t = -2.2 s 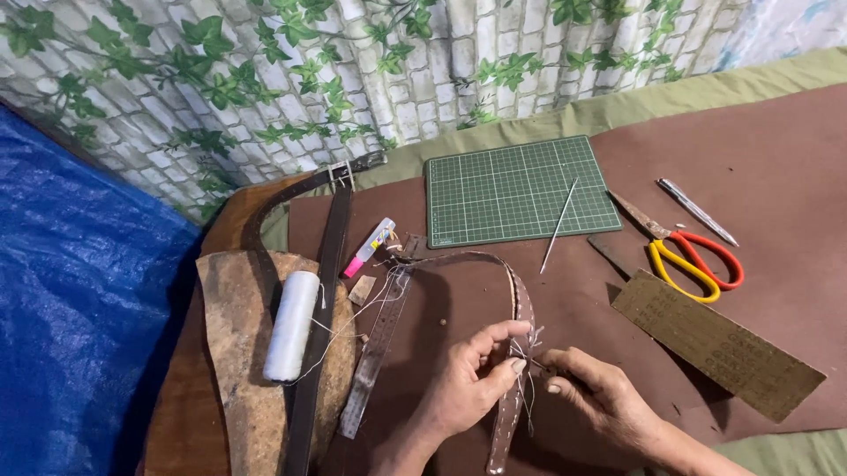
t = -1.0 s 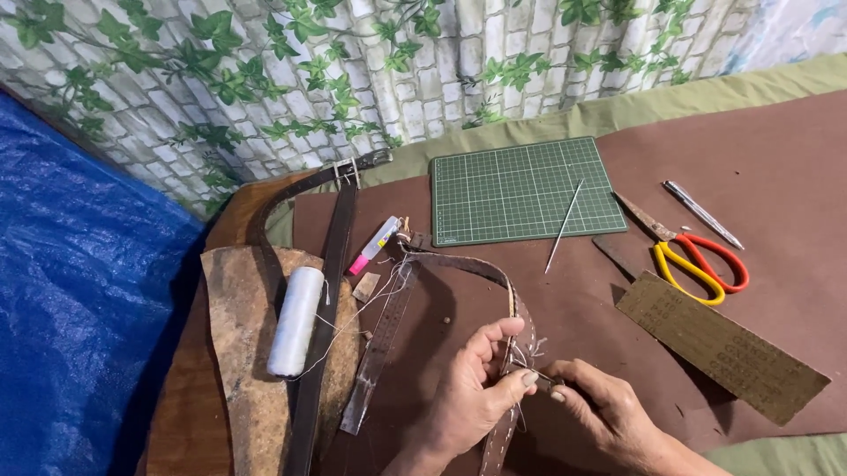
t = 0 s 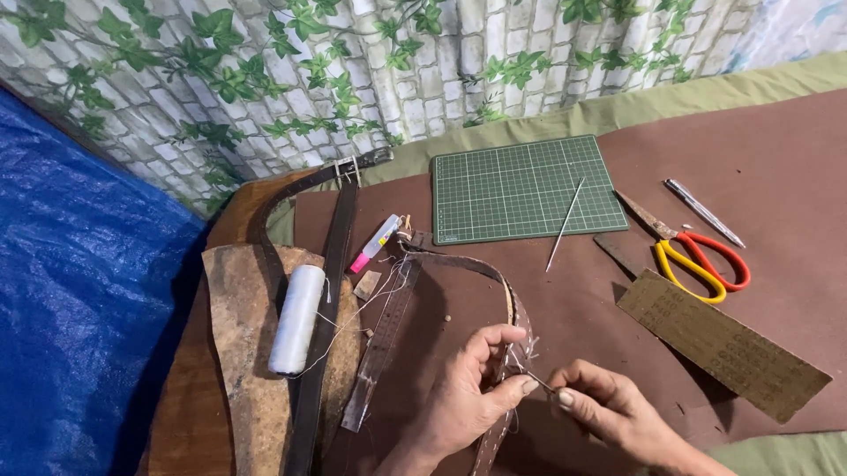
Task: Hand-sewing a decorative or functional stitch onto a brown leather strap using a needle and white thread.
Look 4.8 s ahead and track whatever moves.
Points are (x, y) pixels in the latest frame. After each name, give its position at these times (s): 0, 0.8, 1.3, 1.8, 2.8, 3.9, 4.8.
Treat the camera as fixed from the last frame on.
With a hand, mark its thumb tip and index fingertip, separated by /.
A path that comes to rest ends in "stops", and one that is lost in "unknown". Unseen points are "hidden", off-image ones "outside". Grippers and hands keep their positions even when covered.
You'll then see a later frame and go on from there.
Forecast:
brown stitched leather strap: (520, 317) (526, 329) (514, 339) (496, 339) (464, 332) (463, 334) (480, 337)
wooden-handled sewing awl: (561, 397) (561, 407) (573, 419) (570, 416) (557, 409) (566, 372) (550, 384)
white stitching thread: (517, 362) (509, 383) (520, 392) (526, 392) (522, 397) (499, 371) (497, 372)
left hand: (529, 383)/(525, 338) (526, 399)/(529, 358) (504, 382)/(518, 370) (507, 380)/(507, 373) (508, 370)/(505, 369) (493, 392)/(483, 396) (478, 357)/(481, 377)
right hand: (563, 396)/(551, 398) (557, 406)/(553, 415) (564, 397)/(565, 418) (561, 395)/(565, 419) (547, 402)/(546, 419) (529, 428)/(530, 354) (540, 410)/(520, 369)

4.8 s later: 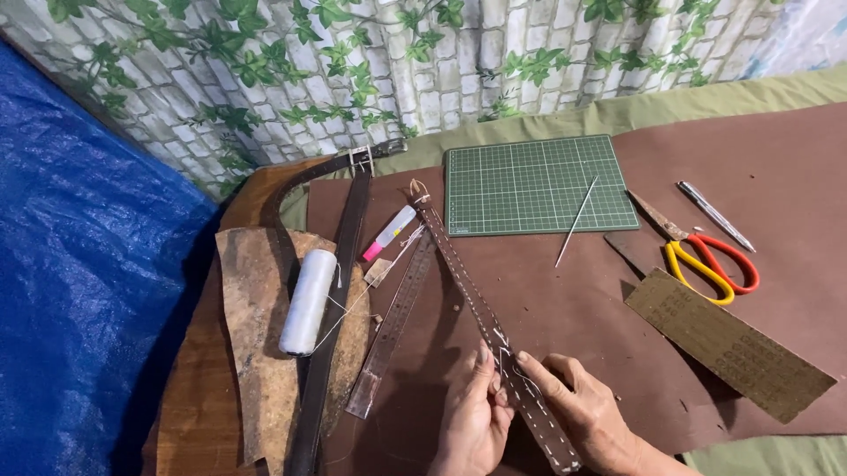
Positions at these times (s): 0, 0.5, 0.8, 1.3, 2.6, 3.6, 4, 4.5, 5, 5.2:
brown stitched leather strap: (488, 328) (485, 331) (489, 330) (491, 329) (500, 294) (494, 266) (492, 267) (497, 266) (486, 270) (486, 271)
wooden-handled sewing awl: (556, 377) (555, 375) (556, 380) (560, 377) (557, 349) (545, 322) (547, 331) (547, 336) (546, 336) (540, 329)
white stitching thread: (504, 362) (501, 353) (506, 359) (506, 359) (520, 355) (507, 342) (504, 342) (505, 337) (504, 309) (511, 329)
left hand: (486, 347)/(488, 366) (502, 358)/(506, 363) (507, 364)/(515, 365) (501, 362)/(523, 364) (501, 316)/(523, 326) (491, 293)/(509, 298) (488, 292)/(507, 301) (493, 289)/(514, 287) (522, 313)/(497, 311) (508, 312)/(496, 312)
right hand: (544, 402)/(527, 360) (540, 402)/(531, 362) (538, 388)/(542, 361) (549, 381)/(556, 368) (558, 367)/(548, 348) (541, 330)/(539, 319) (531, 334)/(534, 337) (537, 328)/(537, 351) (535, 342)/(525, 318) (539, 344)/(529, 317)

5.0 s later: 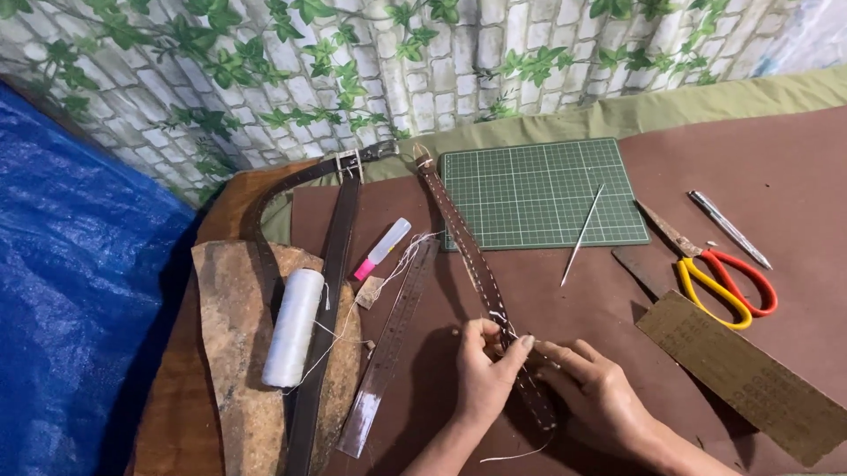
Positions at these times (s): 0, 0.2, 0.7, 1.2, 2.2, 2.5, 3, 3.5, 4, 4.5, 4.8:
brown stitched leather strap: (487, 291) (487, 291) (495, 282) (496, 282) (502, 281) (501, 281) (497, 287) (495, 287) (498, 285) (482, 279) (486, 281)
wooden-handled sewing awl: (553, 365) (544, 357) (542, 369) (547, 363) (543, 376) (553, 390) (545, 369) (543, 382) (540, 368) (558, 372) (568, 346)
white stitching thread: (507, 333) (515, 355) (520, 374) (520, 377) (523, 382) (521, 382) (517, 383) (510, 382) (499, 374) (497, 331) (502, 331)
left hand: (527, 339)/(500, 335) (511, 337)/(499, 337) (497, 330)/(498, 338) (495, 329)/(497, 337) (497, 332)/(496, 339) (496, 328)/(494, 334) (502, 324)/(512, 333) (497, 322)/(510, 332) (497, 322)/(510, 330) (478, 312)/(487, 318) (484, 315)/(489, 328)
right hand: (542, 372)/(530, 345) (545, 373)/(534, 344) (538, 363)/(519, 362) (537, 369)/(526, 351) (536, 370)/(536, 384) (540, 360)/(533, 372) (534, 376)/(527, 366) (536, 373)/(540, 392) (539, 374)/(536, 361) (551, 372)/(546, 375) (563, 348)/(563, 327)

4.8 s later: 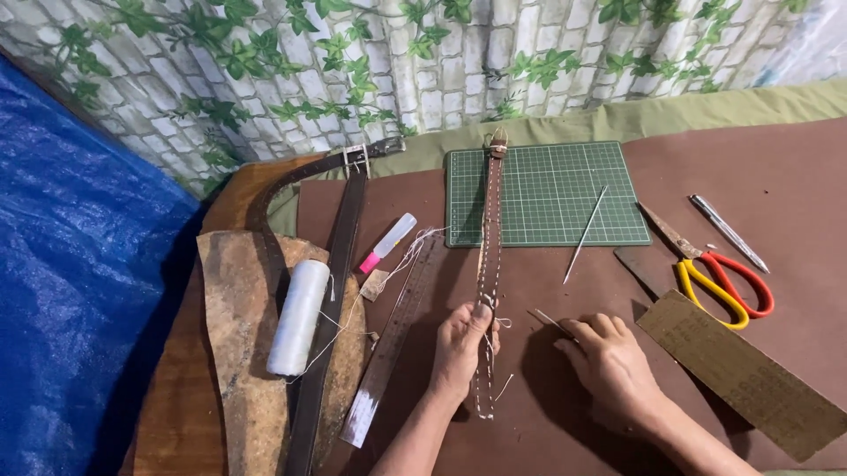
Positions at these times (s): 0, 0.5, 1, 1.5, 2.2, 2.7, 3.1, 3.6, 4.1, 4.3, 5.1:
brown stitched leather strap: (488, 275) (511, 279) (521, 283) (522, 278) (520, 281) (518, 281) (511, 283) (510, 282) (520, 283) stops
wooden-handled sewing awl: (569, 336) (568, 386) stops
white stitching thread: (503, 324) (522, 324) (539, 313) (539, 307) (529, 304) (533, 341) (532, 356) (526, 305) (527, 318) (528, 319) (539, 308)
left hand: (486, 308)/(490, 321) (520, 340)/(523, 323) (531, 352)/(534, 318) (532, 349)/(533, 320) (515, 327)/(526, 311) (520, 327)/(526, 317) (516, 326)/(519, 315) (510, 325)/(515, 314) (520, 331)/(524, 311) (517, 333)/(516, 312) (524, 333)/(524, 312)
right hand: (561, 343)/(562, 322) (527, 335)/(523, 332) (547, 300)/(544, 301) (551, 282)/(543, 278) (555, 290)/(554, 291) (535, 360)/(537, 370) (533, 374)/(543, 387) (549, 343)/(547, 331) (538, 332)/(528, 302) (536, 328)/(530, 319) (548, 319)/(549, 320)

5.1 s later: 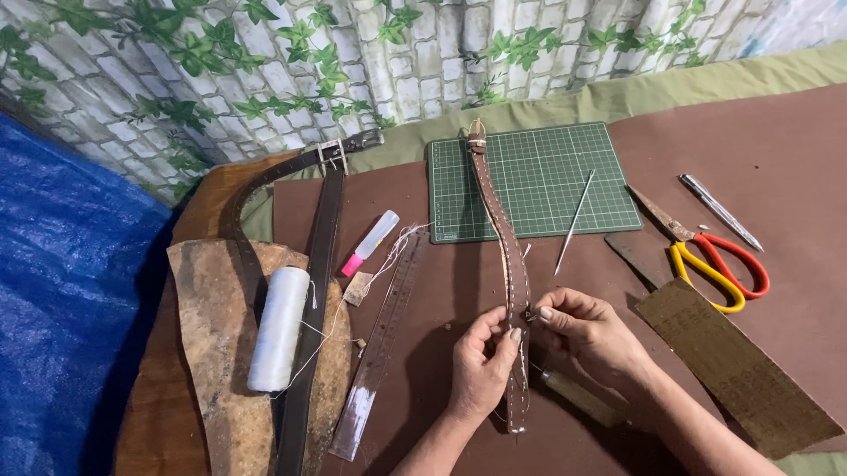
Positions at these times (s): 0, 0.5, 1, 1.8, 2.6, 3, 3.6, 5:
brown stitched leather strap: (516, 278) (500, 272) (491, 271) (504, 279) (513, 283) stops
wooden-handled sewing awl: (566, 390) (558, 378) (617, 354) (572, 392) (588, 399) (595, 390) (571, 397) (585, 419)
white stitching thread: (529, 317) (542, 316) (542, 316) (542, 316) (542, 316) (542, 316) (542, 316) (540, 331)
left hand: (516, 332)/(515, 309) (504, 322)/(491, 299) (492, 318)/(486, 299) (526, 338)/(511, 324) (530, 341)/(533, 327) (528, 338)/(531, 321) stops
right hand: (541, 315)/(542, 316) (546, 387)/(535, 352) (624, 383)/(614, 368) (563, 398)/(556, 400) (578, 409)/(571, 383) (583, 397)/(576, 383) (563, 389)/(544, 347) (559, 376)/(540, 327)

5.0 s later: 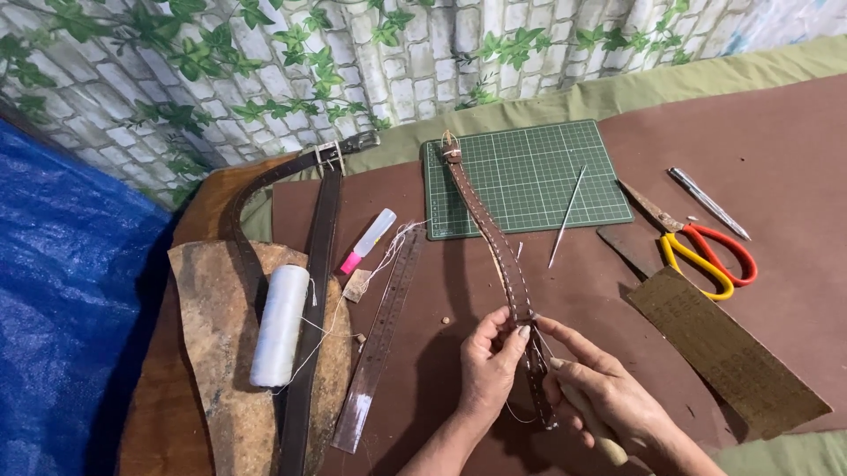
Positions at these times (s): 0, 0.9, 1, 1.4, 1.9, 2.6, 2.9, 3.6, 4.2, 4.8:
brown stitched leather strap: (512, 278) (532, 288) (526, 288) (426, 340) (422, 367) (430, 363) stops
wooden-handled sewing awl: (578, 402) (631, 387) (634, 362) (598, 301) (594, 283) (562, 345) (558, 340) (555, 337) (554, 335) (562, 341)
white stitching thread: (533, 320) (540, 293) stops
left hand: (525, 329)/(524, 309) (496, 232)/(509, 235) (478, 234)/(482, 231) (454, 338)/(457, 350) (515, 322)/(512, 307) (522, 319)/(520, 308) stops
right hand: (553, 364)/(534, 318) (600, 406)/(595, 394) (610, 384)/(602, 376) (596, 319)/(584, 313) (585, 311)/(601, 303) (562, 351)/(544, 323) (562, 349)/(537, 318) (557, 344)/(536, 316) (551, 338)/(534, 332) (554, 347)/(542, 341)

